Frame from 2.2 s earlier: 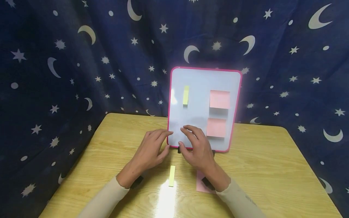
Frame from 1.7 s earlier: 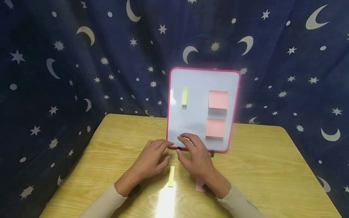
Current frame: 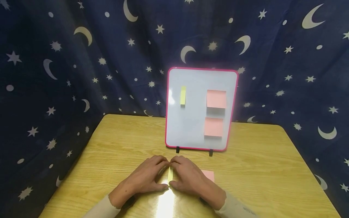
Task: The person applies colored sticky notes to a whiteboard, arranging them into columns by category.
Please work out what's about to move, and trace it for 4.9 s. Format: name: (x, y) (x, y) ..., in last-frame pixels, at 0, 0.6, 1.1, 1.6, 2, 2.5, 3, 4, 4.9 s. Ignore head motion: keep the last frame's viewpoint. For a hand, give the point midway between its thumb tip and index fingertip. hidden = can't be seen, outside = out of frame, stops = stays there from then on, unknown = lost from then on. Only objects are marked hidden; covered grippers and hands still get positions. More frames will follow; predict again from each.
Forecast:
left hand: (170, 177) (170, 177) (170, 177) (170, 176) (170, 176) (166, 181) (167, 190) (167, 186) (167, 187)
right hand: (170, 176) (172, 182) (172, 182) (171, 178) (171, 175) (174, 173) (174, 173) (174, 177) (175, 179)

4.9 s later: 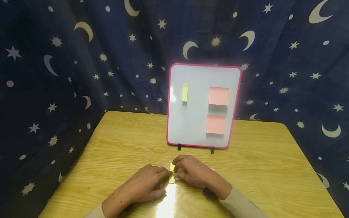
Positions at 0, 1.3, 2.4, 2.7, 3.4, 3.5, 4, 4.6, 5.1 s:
narrow yellow sticky note: (172, 173) (172, 169) (172, 166) (172, 165) (172, 162) (172, 162) (173, 160) (173, 158) (174, 155)
right hand: (176, 176) (174, 171) (177, 168) (177, 167) (175, 162) (175, 162) (176, 160) (176, 158) (178, 154)

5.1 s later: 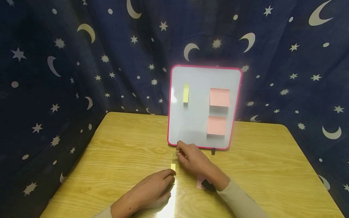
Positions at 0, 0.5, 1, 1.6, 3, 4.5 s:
narrow yellow sticky note: (174, 156) (177, 150) (177, 144) (180, 137) (183, 128) (183, 122)
left hand: (171, 190) (171, 190) (171, 190) (172, 186) (167, 147) (169, 135)
right hand: (179, 155) (180, 154) (182, 147) (185, 142) (186, 132) (187, 125)

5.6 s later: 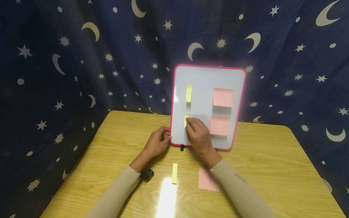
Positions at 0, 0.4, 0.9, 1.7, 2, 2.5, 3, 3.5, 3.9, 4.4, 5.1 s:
left hand: (172, 134) (172, 134) (172, 134) (172, 134) (172, 134) (172, 134) (170, 129) (174, 127) (179, 125) (184, 122) (187, 121)
right hand: (188, 123) (188, 124) (188, 126) (187, 128) (187, 128) (189, 129) stops

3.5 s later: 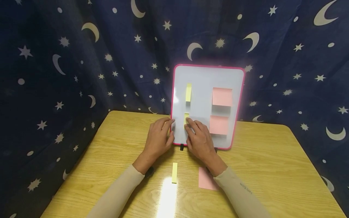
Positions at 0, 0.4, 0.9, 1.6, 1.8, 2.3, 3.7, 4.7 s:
left hand: (174, 126) (179, 125) (184, 122) (187, 121) (186, 121) (185, 121) (183, 121) (179, 123)

